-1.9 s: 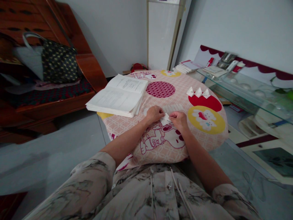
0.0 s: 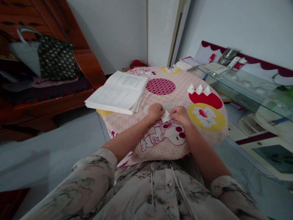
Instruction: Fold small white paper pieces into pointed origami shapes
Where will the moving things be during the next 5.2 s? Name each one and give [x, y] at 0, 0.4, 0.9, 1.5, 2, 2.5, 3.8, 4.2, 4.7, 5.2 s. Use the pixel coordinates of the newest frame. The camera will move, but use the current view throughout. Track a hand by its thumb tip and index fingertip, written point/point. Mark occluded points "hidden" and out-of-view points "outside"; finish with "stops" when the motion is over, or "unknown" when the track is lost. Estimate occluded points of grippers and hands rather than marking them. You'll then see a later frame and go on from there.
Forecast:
left hand: [163, 111]/[162, 111] [163, 111]/[161, 111] [163, 111]/[162, 111] [163, 110]/[162, 111] [166, 108]/[164, 110] [167, 107]/[163, 109] [168, 112]/[166, 112] stops
right hand: [169, 116]/[171, 115] [171, 117]/[171, 116] [171, 112]/[170, 114] [166, 111]/[168, 113] [171, 108]/[170, 110] [171, 107]/[170, 109] stops

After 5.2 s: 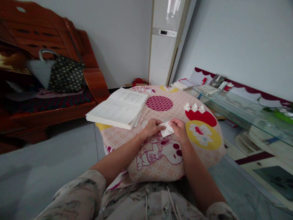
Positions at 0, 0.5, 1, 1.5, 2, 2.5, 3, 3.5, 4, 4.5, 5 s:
white folded origami paper: [167, 129] [167, 129] [166, 132] [161, 127] [162, 126] [162, 126] [161, 125] [160, 123] [160, 125] [161, 127] [162, 127]
left hand: [166, 128]/[163, 129] [167, 126]/[163, 129] [168, 127]/[163, 128] [165, 123]/[160, 126] [165, 122]/[160, 126] [165, 122]/[159, 125] [164, 121]/[158, 124] [162, 119]/[156, 122] [163, 120]/[158, 123] [164, 122]/[159, 125] [164, 127]/[164, 128]
right hand: [169, 123]/[169, 125] [170, 122]/[170, 124] [168, 124]/[168, 126] [162, 127]/[163, 127] [162, 127]/[164, 128] [162, 127]/[163, 128] [163, 125]/[163, 128] [164, 125]/[163, 126] [165, 125]/[164, 127] [164, 125]/[164, 128] [165, 125]/[166, 129]

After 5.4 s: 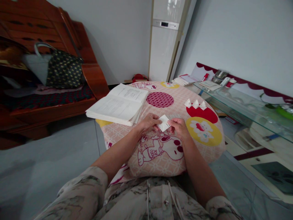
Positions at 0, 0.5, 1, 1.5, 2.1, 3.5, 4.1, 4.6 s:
white folded origami paper: [163, 123] [165, 121] [165, 122] [162, 119] [163, 121] [161, 122] [161, 118] [162, 117]
left hand: [164, 123]/[162, 124] [162, 120]/[159, 122] [163, 124]/[166, 117] [166, 122]/[163, 123] [166, 121]/[164, 123] [161, 116]/[161, 119] [163, 115]/[161, 118] [163, 114]/[165, 117]
right hand: [168, 121]/[170, 126] [170, 120]/[173, 126] [169, 121]/[173, 126] [166, 119]/[166, 122] [166, 120]/[166, 123] [166, 121]/[161, 121] [168, 120]/[165, 116] [167, 118]/[166, 119]

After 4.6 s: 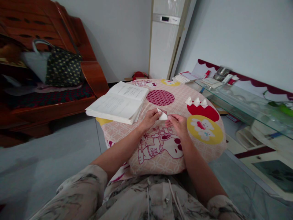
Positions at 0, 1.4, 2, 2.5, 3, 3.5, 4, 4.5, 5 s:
white folded origami paper: [162, 115] [163, 116] [163, 119] [163, 119] [163, 121] stops
left hand: [164, 112]/[165, 115] [165, 116]/[160, 116] [165, 118]/[160, 119] [165, 118]/[159, 119] [166, 117]/[162, 114] [165, 115]/[162, 118] [164, 114]/[161, 119] [167, 120]/[163, 122] [165, 116]/[161, 121]
right hand: [167, 116]/[167, 117] [166, 118]/[165, 118] [165, 120]/[165, 120] [165, 120]/[166, 121] [165, 121]/[165, 123] stops

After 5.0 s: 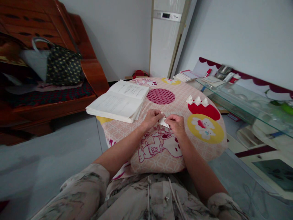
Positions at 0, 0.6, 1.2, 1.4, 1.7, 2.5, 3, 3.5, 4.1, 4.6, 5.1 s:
white folded origami paper: [163, 121] [164, 120] [163, 117] [163, 117] [163, 117] [163, 116] [162, 115] [161, 115] [161, 117] [163, 113] [164, 112]
left hand: [165, 115]/[161, 120] [170, 119]/[165, 122] [167, 115]/[163, 120] [167, 115]/[163, 120] [167, 115]/[163, 120] [166, 115]/[163, 118] [165, 113]/[162, 116] [165, 112]/[162, 117] [160, 108]/[157, 117] [166, 113]/[161, 118] [166, 117]/[163, 118]
right hand: [165, 121]/[165, 122] [166, 120]/[167, 121] [166, 119]/[166, 123] [166, 119]/[166, 123] [165, 120]/[166, 123] [167, 120]/[167, 122] [168, 120]/[168, 123] [165, 118]/[167, 123] [166, 120]/[168, 125] [168, 116]/[168, 120] [169, 116]/[167, 112]

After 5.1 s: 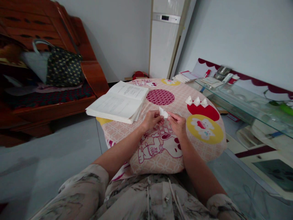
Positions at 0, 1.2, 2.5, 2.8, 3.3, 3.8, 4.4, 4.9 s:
white folded origami paper: [163, 113] [163, 113] [168, 117] [167, 117] [166, 120] [166, 118] stops
left hand: [166, 117]/[163, 119] [164, 117]/[162, 117] [167, 117]/[169, 115] [166, 115]/[167, 117] [167, 118]/[167, 121] [166, 119]/[161, 119] [166, 118]/[165, 111] [166, 116]/[164, 115]
right hand: [169, 117]/[166, 112] [170, 116]/[167, 116] [170, 117]/[167, 117] [169, 117]/[166, 117] [168, 119]/[170, 121] [167, 118]/[166, 116] [167, 118]/[167, 119] [166, 119]/[165, 119]

